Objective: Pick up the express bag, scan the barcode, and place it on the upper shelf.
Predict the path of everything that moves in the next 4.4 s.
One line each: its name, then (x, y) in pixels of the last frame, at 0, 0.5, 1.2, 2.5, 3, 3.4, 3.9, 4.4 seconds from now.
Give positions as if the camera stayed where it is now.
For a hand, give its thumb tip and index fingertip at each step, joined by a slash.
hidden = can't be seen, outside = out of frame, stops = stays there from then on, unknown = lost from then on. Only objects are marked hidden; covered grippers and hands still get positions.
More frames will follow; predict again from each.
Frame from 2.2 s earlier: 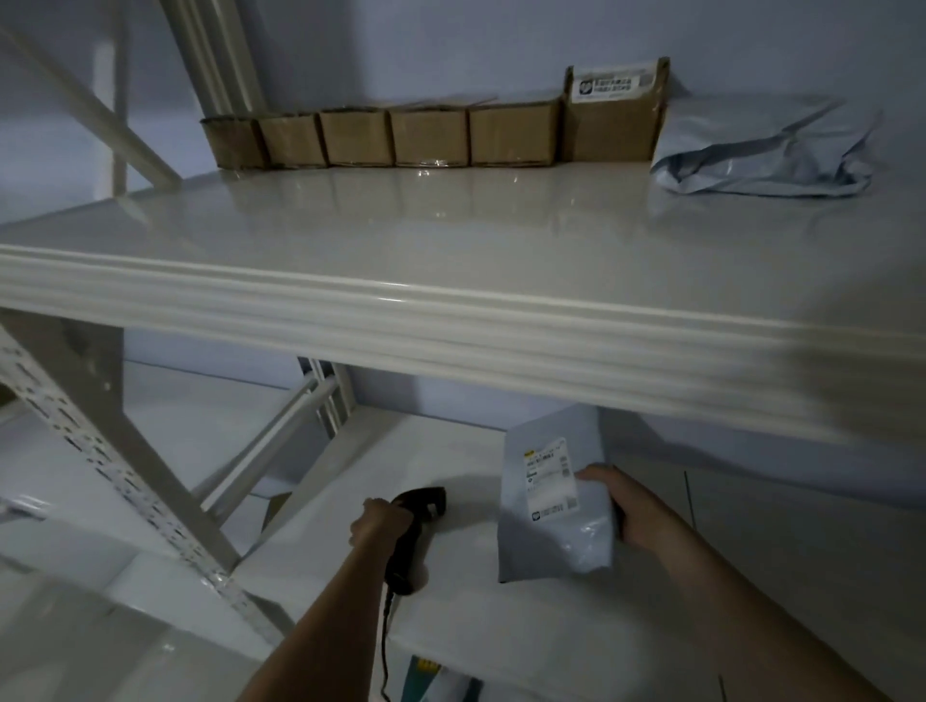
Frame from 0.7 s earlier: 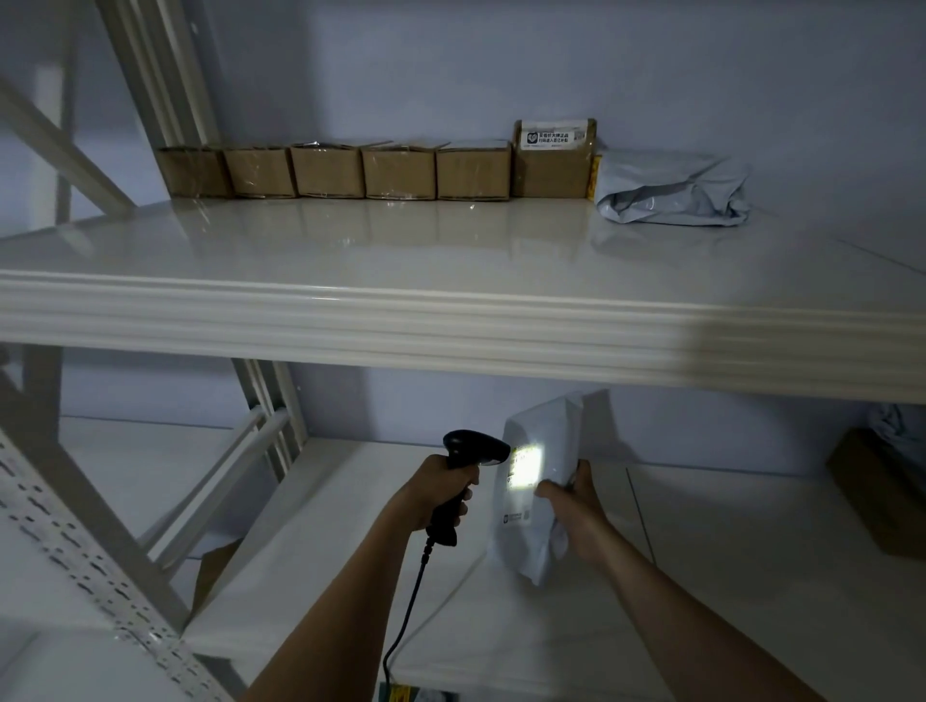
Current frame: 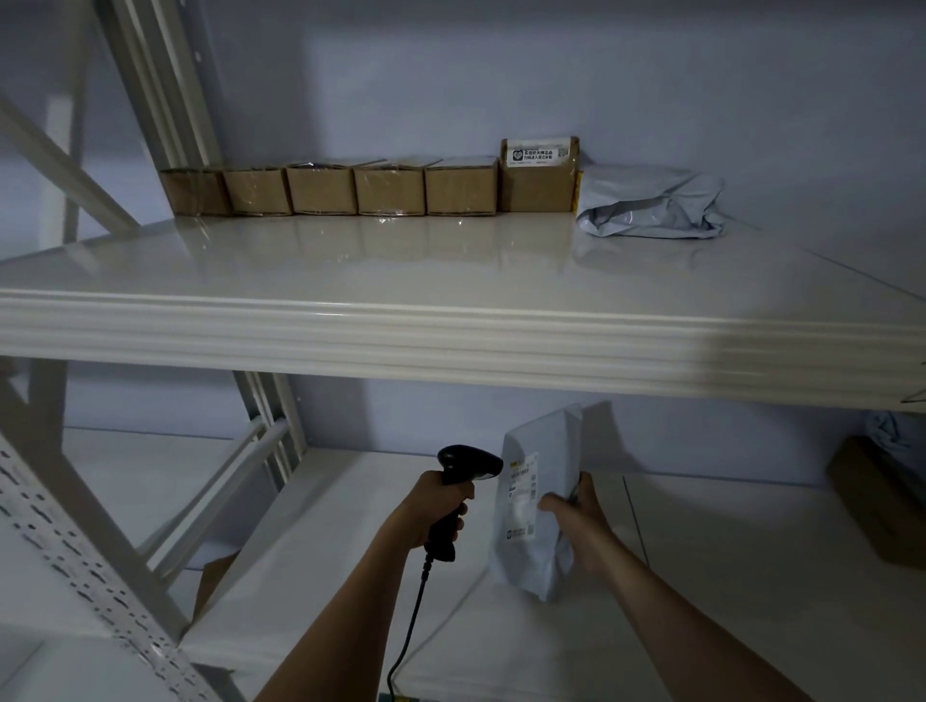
black handheld barcode scanner: (453, 495) (423, 546) (416, 544) (396, 513) stops
wide light gray express bag: (537, 501) (551, 519) (551, 542) outside hidden hidden outside outside
left hand: (468, 495)/(468, 499) (431, 547)/(423, 558) (404, 555)/(380, 555) outside/(882, 627) unknown
right hand: (539, 502)/(559, 473) (556, 521)/(570, 504) (581, 535)/(571, 522) outside unknown

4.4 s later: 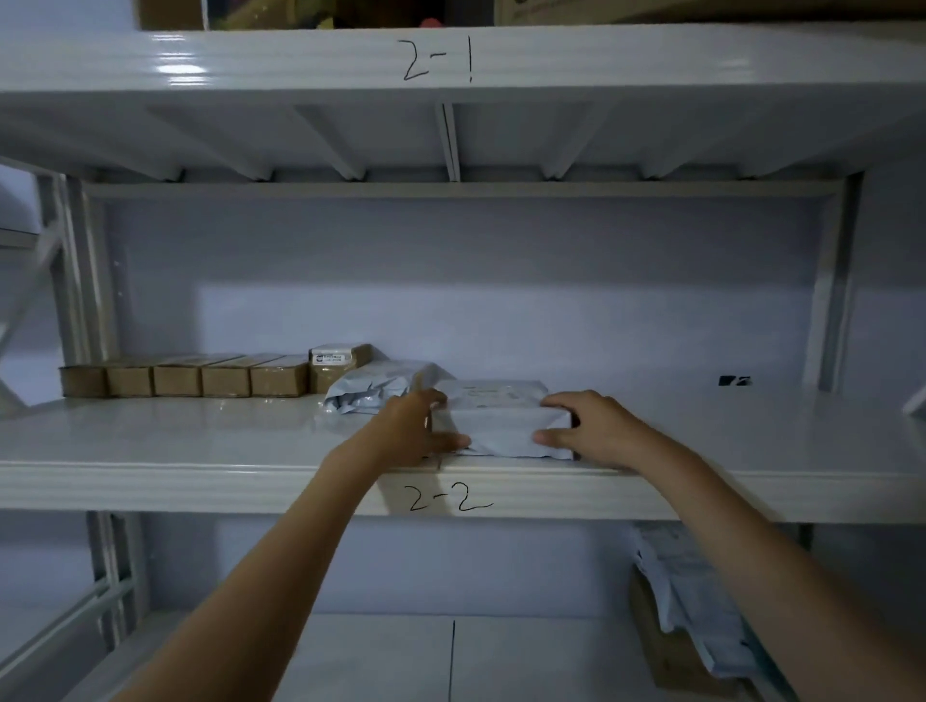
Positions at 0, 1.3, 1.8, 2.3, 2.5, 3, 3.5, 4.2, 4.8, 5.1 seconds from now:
wide light gray express bag: (501, 417) (467, 386) stops
dark green express bag: (767, 661) (767, 661) (767, 661) (767, 661) (767, 661) (767, 661) (767, 661) (794, 618) (818, 636) (821, 647)
left hand: (469, 442)/(445, 400) (419, 395)/(418, 361) (421, 398)/(415, 366) (450, 393)/(450, 369) (502, 416)/(496, 395) (774, 559)/(773, 541) (702, 575)/(700, 573) (759, 602)/(757, 615) (799, 607)/(780, 603) (805, 609)/(774, 616)
right hand: (532, 434)/(537, 401) (485, 403)/(499, 371) (487, 406)/(508, 371) (479, 399)/(492, 372) (507, 420)/(526, 392) (813, 560)/(811, 514) (830, 586)/(814, 560) (841, 604)/(836, 610) (840, 619)/(835, 623) (857, 643)/(843, 639)

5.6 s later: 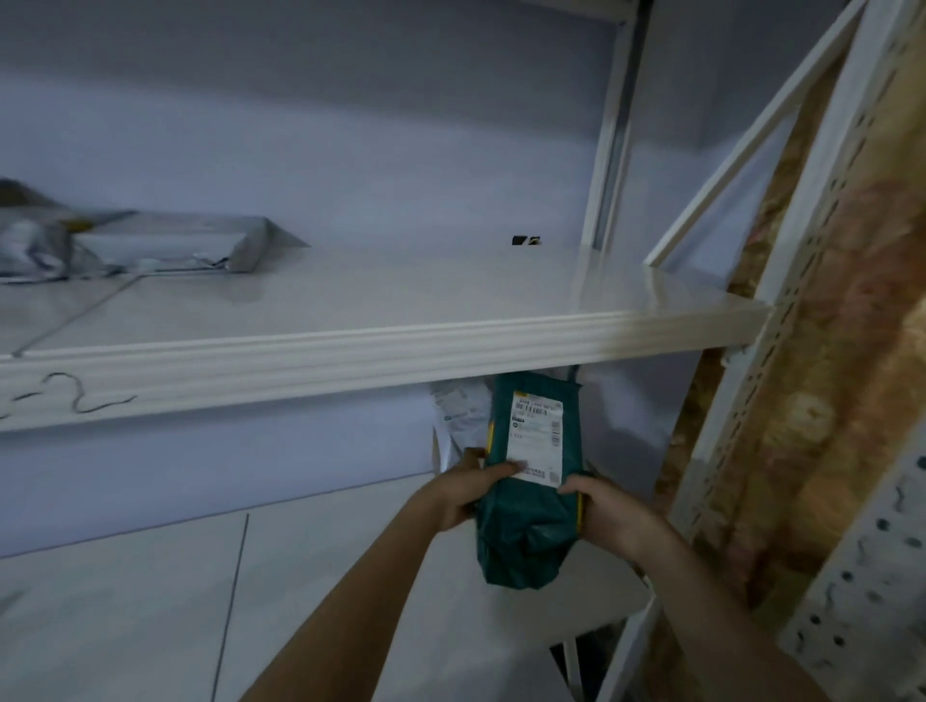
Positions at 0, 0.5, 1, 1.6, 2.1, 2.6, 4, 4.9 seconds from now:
dark green express bag: (530, 479) (385, 581) (79, 698) outside (32, 638) (88, 628) (91, 573) (98, 610)
left hand: (530, 469)/(505, 455) (374, 607)/(356, 557) outside outside outside outside outside outside
right hand: (549, 493)/(535, 468) (404, 579)/(395, 558) (42, 699)/(68, 666) outside (5, 600)/(31, 598) (55, 605)/(82, 599) (43, 570)/(97, 549) (73, 573)/(97, 579)

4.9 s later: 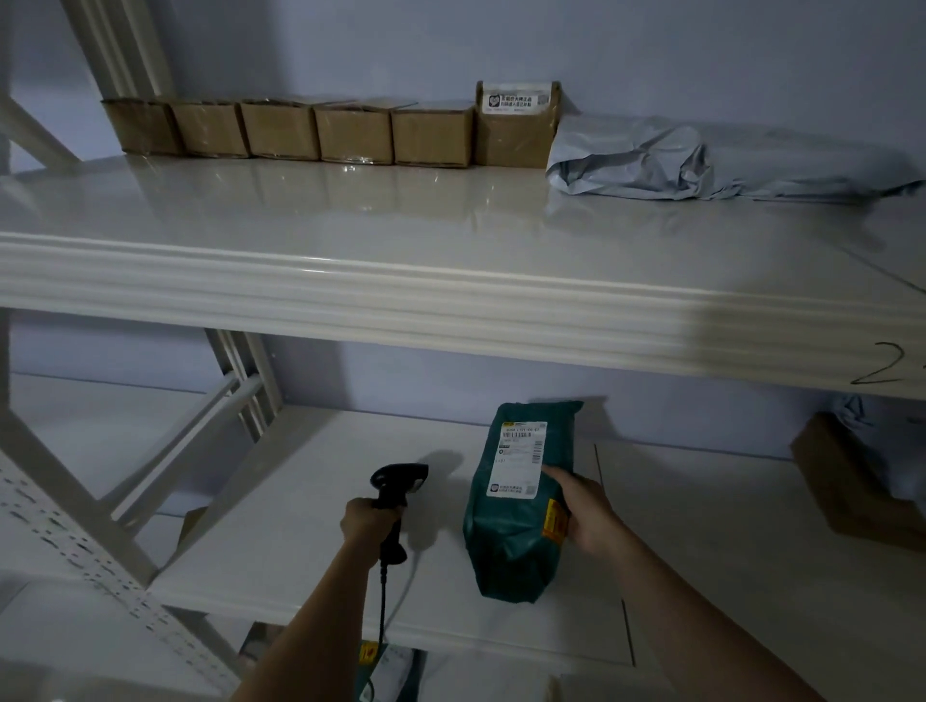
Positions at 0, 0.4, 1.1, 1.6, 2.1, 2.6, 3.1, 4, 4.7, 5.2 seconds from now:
dark green express bag: (521, 498) (516, 508) (640, 557) outside outside hidden hidden outside (907, 168) (924, 173)
left hand: (403, 509)/(393, 516) (398, 515)/(388, 528) (623, 513)/(600, 489) outside/(894, 576) unknown
right hand: (534, 469)/(536, 476) (533, 476)/(532, 485) (686, 507)/(683, 493) outside unknown

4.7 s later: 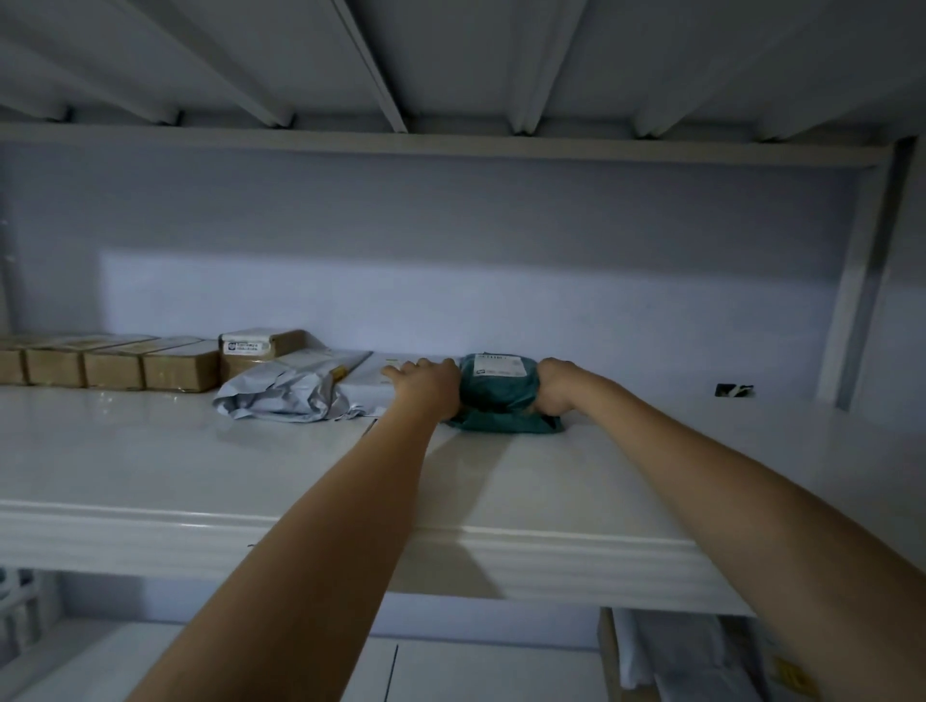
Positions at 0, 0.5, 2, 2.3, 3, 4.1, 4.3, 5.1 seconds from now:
narrow gray express bag with yellow sticker: (791, 670) (791, 670) (791, 670) outside (812, 701) outside outside outside
left hand: (435, 409)/(438, 372) (516, 416)/(488, 384) (781, 684)/(799, 697) unknown
right hand: (516, 415)/(528, 388) (540, 421)/(581, 357) outside (858, 696)/(867, 699) (833, 690)/(836, 692) outside outside outside

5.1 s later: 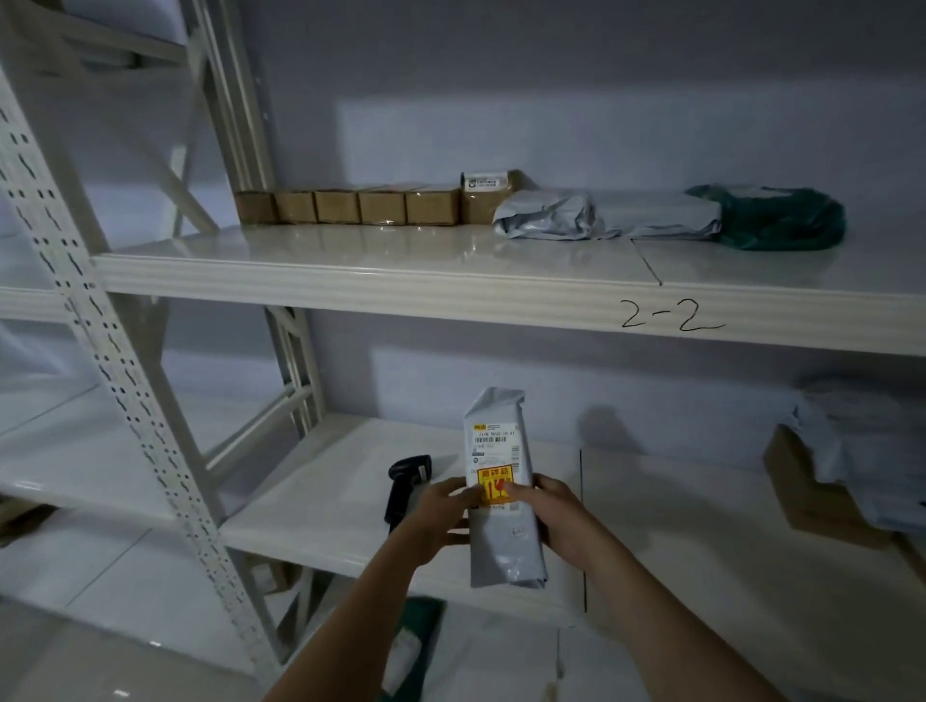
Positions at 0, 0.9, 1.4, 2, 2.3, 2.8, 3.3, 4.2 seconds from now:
black handheld barcode scanner: (402, 488) (404, 484) (421, 463) (446, 422) (444, 421) (446, 424) (438, 431) (428, 439)
narrow gray express bag with yellow sticker: (501, 488) (488, 472) (495, 466) (505, 447) (506, 447) (508, 450) stops
left hand: (484, 488)/(485, 485) (415, 484)/(402, 495) (434, 470)/(433, 469) (464, 420)/(460, 426) (462, 420)/(459, 426) (464, 424)/(462, 431) (460, 430)/(454, 437) (440, 456)/(442, 443)
right hand: (501, 487)/(500, 479) (490, 463)/(495, 475) (496, 464)/(503, 469) (499, 449)/(519, 447) (501, 448)/(518, 447) (504, 451)/(521, 451) stops

